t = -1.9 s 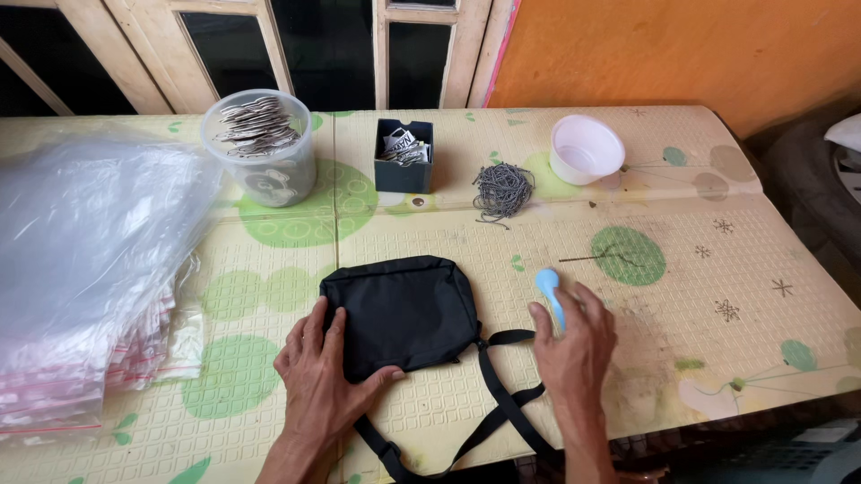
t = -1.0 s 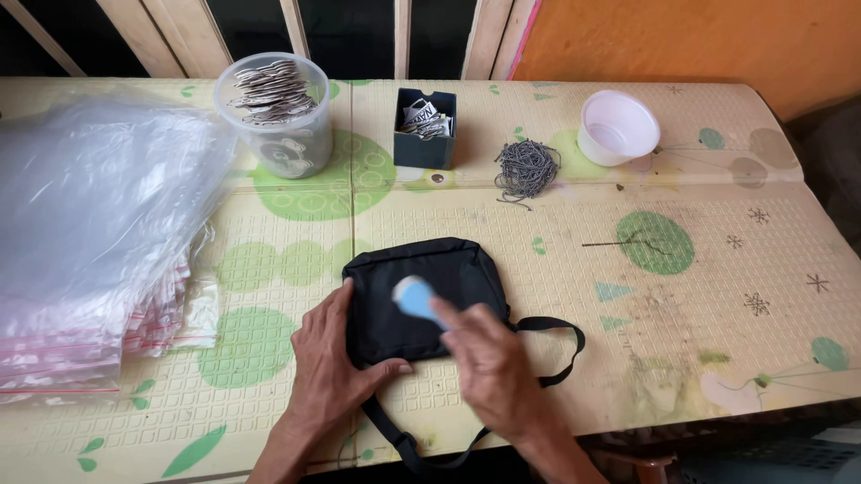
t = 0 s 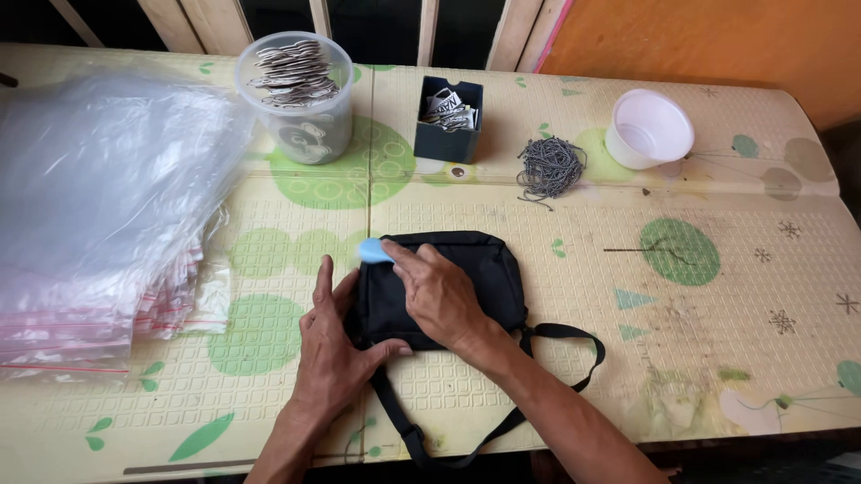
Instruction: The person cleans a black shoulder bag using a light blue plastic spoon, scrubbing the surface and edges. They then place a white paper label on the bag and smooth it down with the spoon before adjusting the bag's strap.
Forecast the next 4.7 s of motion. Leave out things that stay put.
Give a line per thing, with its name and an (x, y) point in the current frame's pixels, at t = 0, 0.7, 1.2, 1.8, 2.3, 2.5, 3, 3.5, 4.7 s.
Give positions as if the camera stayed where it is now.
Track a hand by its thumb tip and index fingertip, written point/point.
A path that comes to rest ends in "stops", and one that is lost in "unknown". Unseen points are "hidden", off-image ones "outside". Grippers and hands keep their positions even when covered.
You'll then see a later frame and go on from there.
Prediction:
small light blue brush: (378, 251) (505, 249) (511, 235) (446, 249) (389, 338) (407, 318) (406, 285) (505, 250) (603, 334)
left hand: (412, 352)/(325, 260) (410, 345)/(370, 285) (411, 340)/(368, 280) (413, 346)/(364, 275) (411, 344)/(367, 269) (413, 346)/(362, 273) (411, 340)/(343, 261) (406, 331)/(371, 278) (403, 344)/(396, 298)
right hand: (396, 269)/(386, 241) (524, 265)/(512, 245) (530, 248)/(516, 228) (465, 265)/(450, 240) (418, 333)/(388, 326) (430, 322)/(408, 311) (426, 305)/(409, 270) (524, 267)/(512, 242) (611, 361)/(616, 320)

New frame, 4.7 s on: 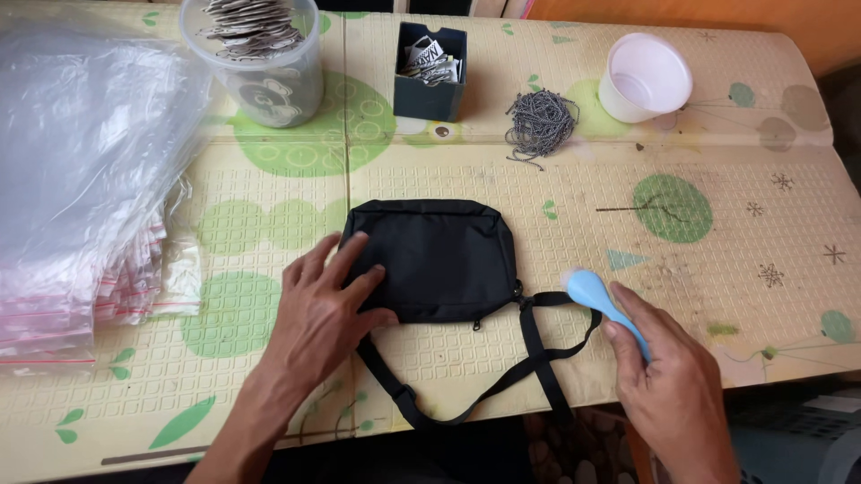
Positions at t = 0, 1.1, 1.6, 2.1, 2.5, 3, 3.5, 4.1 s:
small light blue brush: (600, 300) (472, 286) (547, 279) (426, 300) (367, 376) (342, 332) (379, 290) (396, 262)
black shoulder bag: (432, 261) (429, 253) (429, 259) (427, 257) (428, 258) (423, 261) (417, 252) (417, 237)
left hand: (390, 317)/(380, 270) (393, 273)/(383, 276) (391, 260)/(373, 272) (385, 260)/(364, 272) (386, 251)/(373, 274) (339, 196)/(380, 266) (370, 302)/(351, 258) (333, 287)/(367, 272)
right hand: (608, 328)/(613, 285) (480, 306)/(497, 318) (543, 315)/(561, 292) (451, 344)/(431, 313) (397, 389)/(385, 380) (392, 350)/(358, 346) (398, 314)/(395, 267) (425, 270)/(402, 242)

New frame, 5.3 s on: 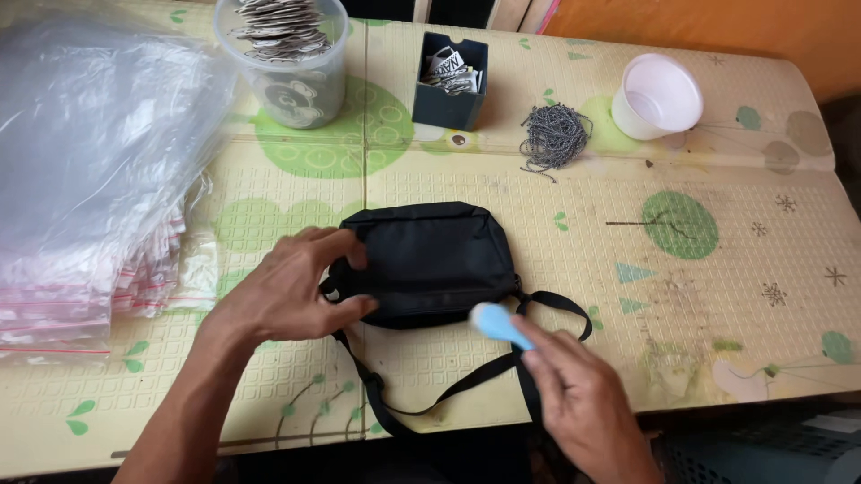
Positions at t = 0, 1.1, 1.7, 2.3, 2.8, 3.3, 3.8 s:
small light blue brush: (500, 327) (522, 280) (561, 281) (485, 279) (441, 284) (375, 304) (400, 273)
left hand: (367, 305)/(361, 273) (482, 261)/(482, 250) (506, 287)/(502, 260) (356, 292)/(325, 277) (384, 303)/(345, 285) (360, 323)/(326, 288) (361, 305)/(327, 278)
right hand: (529, 360)/(514, 316) (541, 306)/(534, 275) (545, 298)/(566, 280) (488, 300)/(495, 268) (461, 304)/(455, 273) (396, 328)/(385, 294) (396, 305)/(406, 269)

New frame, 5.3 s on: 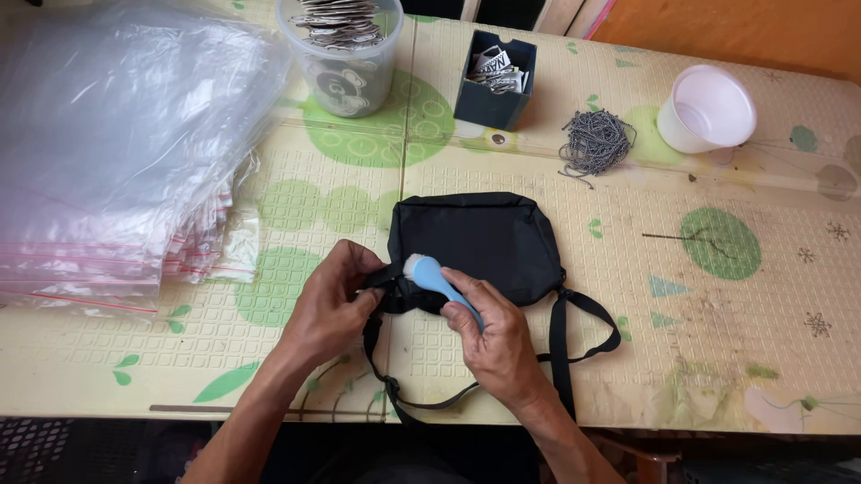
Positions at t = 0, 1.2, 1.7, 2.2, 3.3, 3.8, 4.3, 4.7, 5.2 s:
small light blue brush: (433, 278) (434, 262) (443, 270) (442, 269) (429, 279) (433, 309) (435, 283) (407, 297) (408, 295)
left hand: (375, 290)/(375, 277) (386, 317)/(397, 281) (389, 297)/(382, 298) (418, 319)/(406, 318) (413, 315)/(404, 309) (388, 291)/(380, 304) (386, 296)/(379, 292) (392, 316)/(396, 278) (396, 312)/(398, 275)
right hand: (448, 308)/(444, 270) (432, 289)/(443, 281) (444, 290)/(456, 296) (449, 288)/(463, 300) (441, 289)/(437, 267) (444, 328)/(444, 300) (446, 305)/(453, 275) (415, 315)/(417, 287) (416, 312)/(422, 286)

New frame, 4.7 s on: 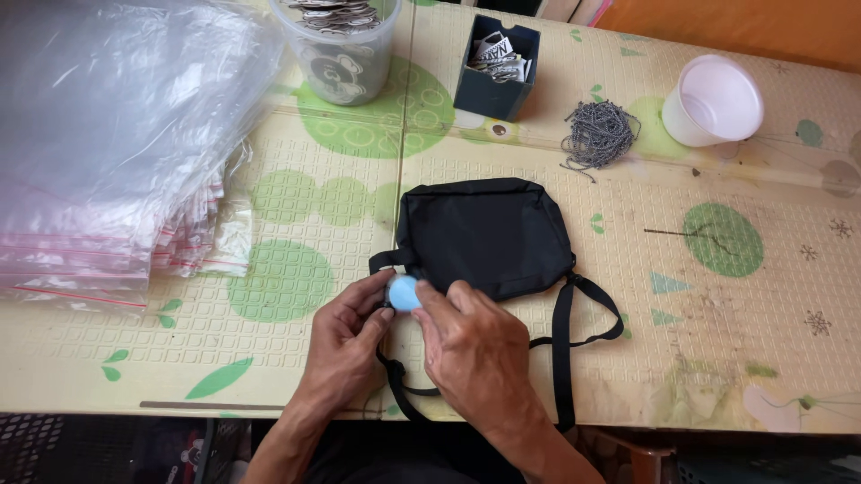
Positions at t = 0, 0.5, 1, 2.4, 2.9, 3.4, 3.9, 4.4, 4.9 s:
small light blue brush: (406, 293) (408, 291) (412, 290) (416, 298) (412, 295) (433, 323) (584, 275) (573, 291) (579, 231)
black shoulder bag: (484, 238) (486, 237) (484, 237) (486, 237) (490, 235) (489, 231) (475, 230) (492, 218) (481, 216)
left hand: (391, 311)/(396, 273) (395, 308)/(398, 270) (395, 313)/(366, 283) (382, 305)/(388, 276) (380, 301)/(389, 277) (355, 286)/(364, 265) (542, 306)/(553, 305) (571, 307)/(538, 288) (562, 318)/(540, 304)
right hand: (415, 312)/(417, 283) (416, 309)/(422, 282) (425, 305)/(427, 277) (426, 318)/(435, 287) (424, 314)/(424, 287) (443, 340)/(444, 305) (546, 305)/(591, 306) (547, 328)/(578, 329) (550, 259)/(571, 273)

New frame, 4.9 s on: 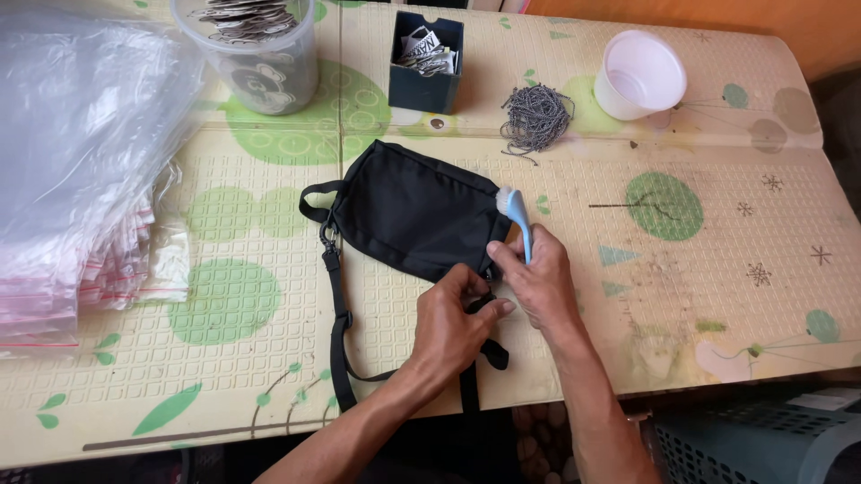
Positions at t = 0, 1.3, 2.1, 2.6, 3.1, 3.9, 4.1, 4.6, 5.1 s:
small light blue brush: (517, 215) (483, 301) (471, 317) (450, 322) (480, 323) (471, 316) (464, 317) (483, 316) (478, 339)
black shoulder bag: (420, 212) (413, 222) (411, 220) stops
left hand: (509, 303)/(487, 292) (429, 318)/(449, 292) (411, 324)/(435, 295) (423, 314)/(444, 299) (423, 318)/(445, 294) (455, 347)/(442, 336) (447, 348)/(445, 343) (452, 349)/(451, 335) (445, 351)/(436, 350)
right hand: (493, 246)/(514, 257) (492, 310)/(488, 301) (482, 326)/(476, 319) (463, 341)/(465, 334) (492, 338)/(483, 327) (481, 328)/(482, 311) (477, 334)/(475, 314) (494, 331)/(494, 312) (493, 345)/(478, 336)

